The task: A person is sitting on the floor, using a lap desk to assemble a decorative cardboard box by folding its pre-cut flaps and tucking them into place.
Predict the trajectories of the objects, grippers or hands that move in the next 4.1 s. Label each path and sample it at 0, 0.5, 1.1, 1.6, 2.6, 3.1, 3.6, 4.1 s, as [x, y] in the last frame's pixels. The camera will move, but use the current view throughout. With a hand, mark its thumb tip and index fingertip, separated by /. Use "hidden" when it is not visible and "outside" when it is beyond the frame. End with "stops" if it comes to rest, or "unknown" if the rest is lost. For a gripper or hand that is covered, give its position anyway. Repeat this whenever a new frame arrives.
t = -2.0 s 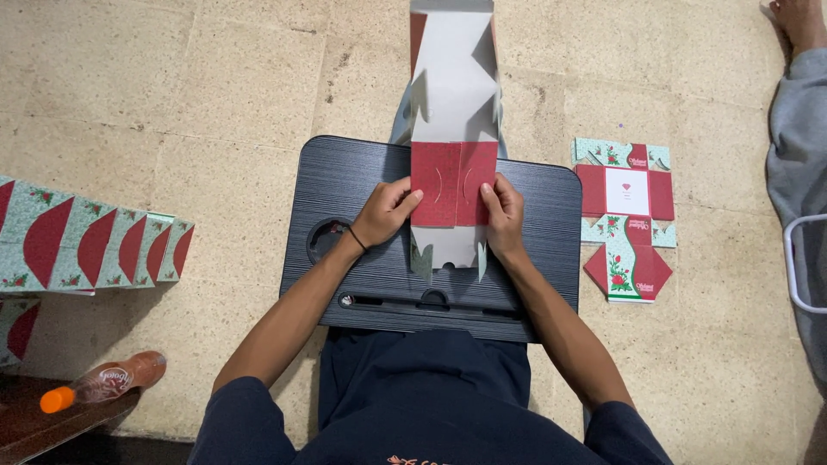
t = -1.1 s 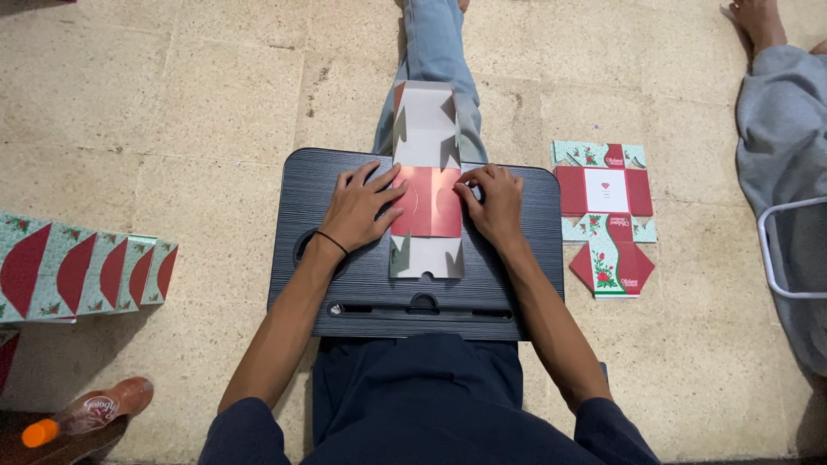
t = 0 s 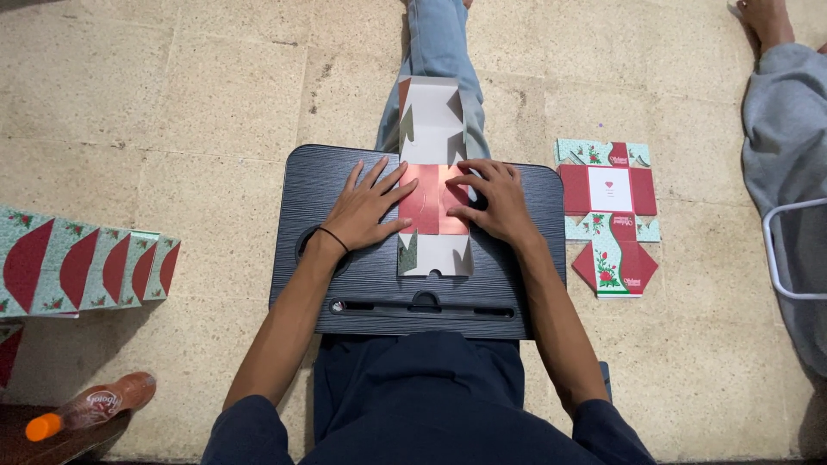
red and mint floral cardboard box: [433, 171] [433, 170] [436, 170] [433, 167] [430, 149] [435, 166] [442, 209] [442, 210]
left hand: [412, 223]/[417, 184] [392, 226]/[417, 212] [410, 259]/[416, 212] [417, 253]/[412, 207] [417, 248]/[415, 183] [422, 242]/[413, 204] [418, 229]/[417, 222] [418, 232]/[425, 190]
right hand: [448, 215]/[449, 184] [453, 202]/[450, 191] [466, 241]/[448, 188] [446, 249]/[443, 188] [450, 258]/[442, 185] [457, 205]/[455, 176] [475, 181]/[481, 172] [465, 192]/[463, 190]

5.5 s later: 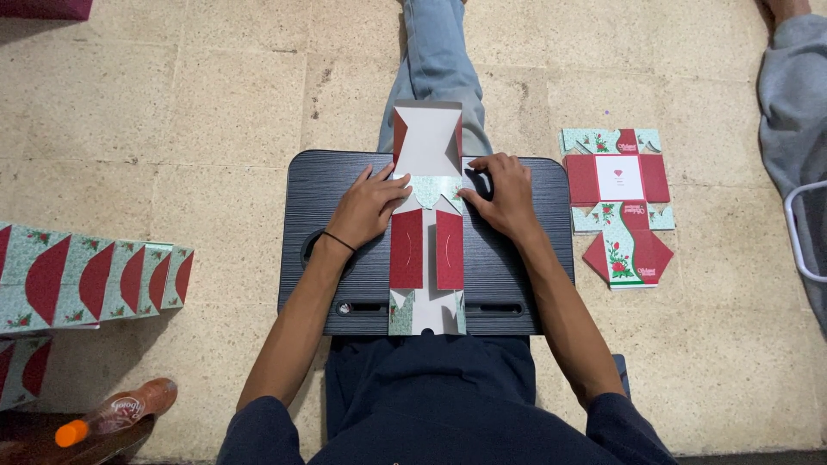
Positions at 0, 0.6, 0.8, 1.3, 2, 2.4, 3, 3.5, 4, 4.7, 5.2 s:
red and mint floral cardboard box: [428, 212] [426, 212] [427, 212] [428, 211] [434, 277] [433, 275] [434, 274] [433, 274] [433, 274] [434, 275] [436, 300]
left hand: [398, 202]/[414, 194] [400, 203]/[405, 196] [399, 203]/[408, 195] [399, 200]/[408, 194] [408, 254]/[408, 248] [410, 222]/[414, 203] [415, 213]/[421, 201] [410, 211]/[411, 186] [412, 234]/[413, 188] [411, 237]/[411, 188] [408, 200]/[405, 186]
right hand: [462, 193]/[470, 167] [453, 204]/[457, 186] [450, 215]/[443, 202] [453, 209]/[452, 212] [473, 258]/[464, 255] [455, 217]/[459, 193] [455, 217]/[464, 191] [458, 210]/[463, 180] [460, 230]/[462, 183] [464, 196]/[471, 155] [455, 200]/[459, 192]

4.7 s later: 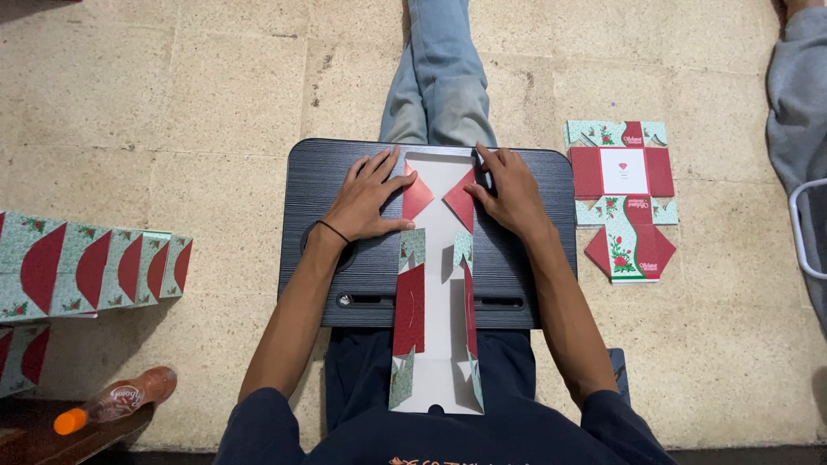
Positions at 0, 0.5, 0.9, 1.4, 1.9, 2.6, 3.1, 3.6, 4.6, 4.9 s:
red and mint floral cardboard box: [437, 267] [438, 293] [439, 303] [439, 302] [440, 299] [395, 197] [367, 186] [363, 183] [360, 138] [355, 146]
left hand: [413, 228]/[415, 178] [411, 191]/[408, 176] [421, 201]/[415, 192] [425, 197]/[423, 196] [421, 194]/[419, 193] [287, 141]/[287, 139] [325, 158]/[313, 143] [381, 181]/[374, 182] [354, 156]/[342, 144] [385, 171]/[383, 165]
right hand: [468, 187]/[476, 146] [459, 192]/[463, 183] [440, 197]/[457, 192] [439, 193]/[445, 194] [454, 191]/[444, 188] [524, 138]/[498, 148] [468, 198]/[473, 184] [473, 193]/[478, 181] [479, 173]/[477, 173] [467, 181]/[461, 182]

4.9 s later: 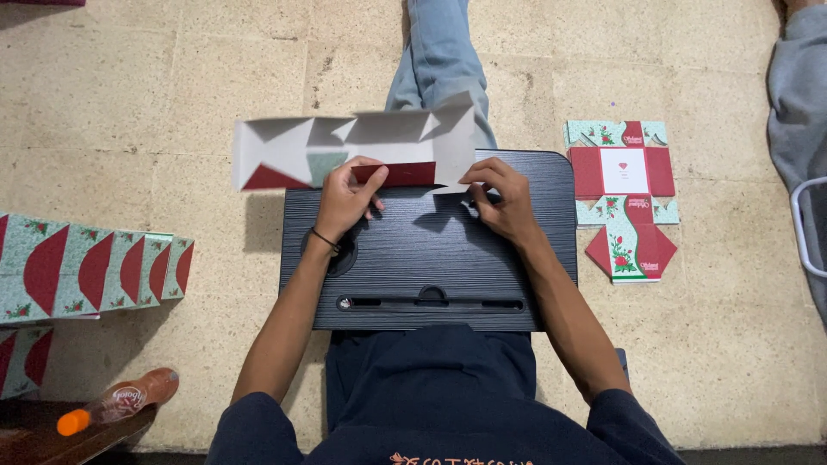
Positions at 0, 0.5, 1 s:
left hand: [385, 172]/[384, 166] [394, 180]/[399, 183] [399, 190]/[402, 193]

